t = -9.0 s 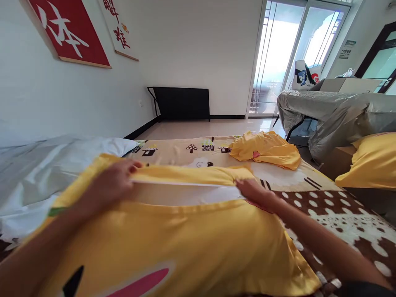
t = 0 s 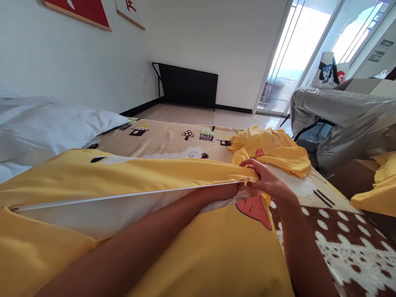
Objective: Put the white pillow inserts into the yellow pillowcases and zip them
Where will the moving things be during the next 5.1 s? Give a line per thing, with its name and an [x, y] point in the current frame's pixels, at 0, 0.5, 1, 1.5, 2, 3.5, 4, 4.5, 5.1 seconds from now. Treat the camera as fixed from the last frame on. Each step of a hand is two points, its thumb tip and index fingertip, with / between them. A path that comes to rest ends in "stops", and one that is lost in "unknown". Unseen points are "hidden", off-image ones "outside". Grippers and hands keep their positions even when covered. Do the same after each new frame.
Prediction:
yellow cartoon-print pillowcase: [170, 252] [168, 263] [169, 263] [168, 261] [170, 259] [167, 259] [168, 260] [169, 258] [170, 254]
left hand: [248, 182]/[253, 183] [237, 188]/[238, 191] unknown
right hand: [246, 185]/[241, 167] [254, 179]/[244, 173] [252, 179]/[244, 170] [256, 178]/[247, 173] [249, 177]/[245, 171] [237, 174]/[242, 170] [238, 172]/[241, 169] [239, 176]/[233, 172] [241, 179]/[236, 176]

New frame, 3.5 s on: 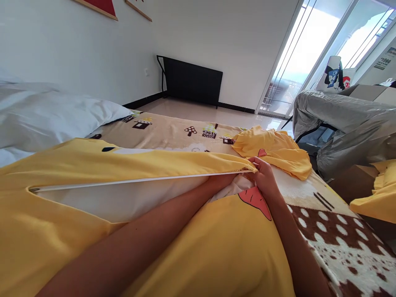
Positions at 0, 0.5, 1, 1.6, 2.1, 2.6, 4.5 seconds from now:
yellow cartoon-print pillowcase: [170, 252] [172, 252] [172, 251] [173, 247] [155, 176] [154, 177] hidden
white pillow insert: [127, 200] [128, 200] [126, 200] [125, 202] [131, 214] [121, 212] hidden
left hand: [242, 166]/[244, 169] [243, 167]/[246, 169] [242, 167]/[245, 170] [244, 171]/[248, 172] [252, 218]/[261, 209] [236, 187]/[241, 185] unknown
right hand: [243, 172]/[247, 168] [244, 170]/[246, 168] [243, 175]/[238, 170] [246, 177]/[241, 174] [258, 163]/[257, 163] [254, 165]/[251, 167] [394, 99]/[348, 138]

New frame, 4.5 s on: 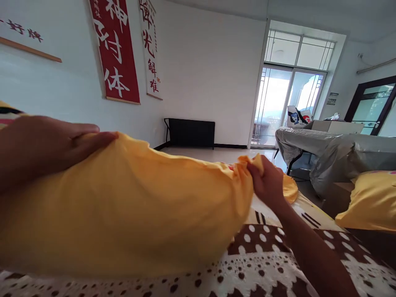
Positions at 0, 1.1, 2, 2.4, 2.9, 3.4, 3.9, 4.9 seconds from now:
yellow cartoon-print pillowcase: [130, 210] [147, 190] [186, 191] [191, 202] [186, 199] [194, 202] [194, 207] [184, 188]
white pillow insert: hidden hidden [184, 223] [193, 245] [192, 238] [201, 239] [203, 242] [209, 227]
left hand: [103, 138]/[85, 149] [263, 162]/[248, 170] [251, 135]/[233, 137] [263, 170]/[250, 163] [251, 150]/[239, 151] [261, 155]/[247, 154] [262, 169]/[248, 163] [254, 163]/[254, 162]
right hand: [257, 157]/[258, 169] [265, 179]/[253, 177] [244, 194]/[245, 203] [249, 198]/[251, 202] [256, 189]/[252, 195] [259, 187]/[252, 188] [263, 185]/[257, 184] [263, 180]/[258, 179]

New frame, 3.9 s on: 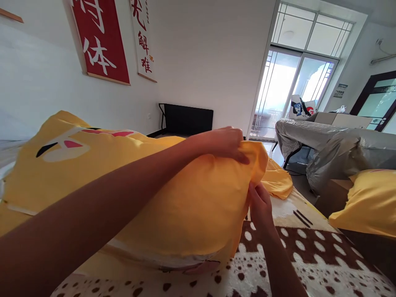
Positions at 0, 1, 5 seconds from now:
yellow cartoon-print pillowcase: [155, 210] [149, 183] [100, 198]
white pillow insert: [158, 258] [177, 232] [151, 240]
left hand: [248, 165]/[232, 157] [243, 157]/[244, 155] unknown
right hand: [250, 184]/[243, 182] [251, 178]/[246, 175] [185, 235]/[189, 233]

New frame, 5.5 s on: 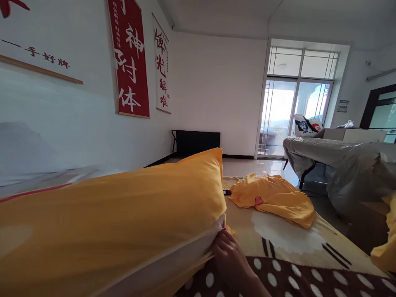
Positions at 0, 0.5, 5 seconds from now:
yellow cartoon-print pillowcase: [118, 227] [103, 229] [133, 208]
white pillow insert: [161, 271] [132, 283] [125, 253]
right hand: [214, 253]/[212, 256] [216, 252]/[212, 252] [219, 237]/[222, 232]

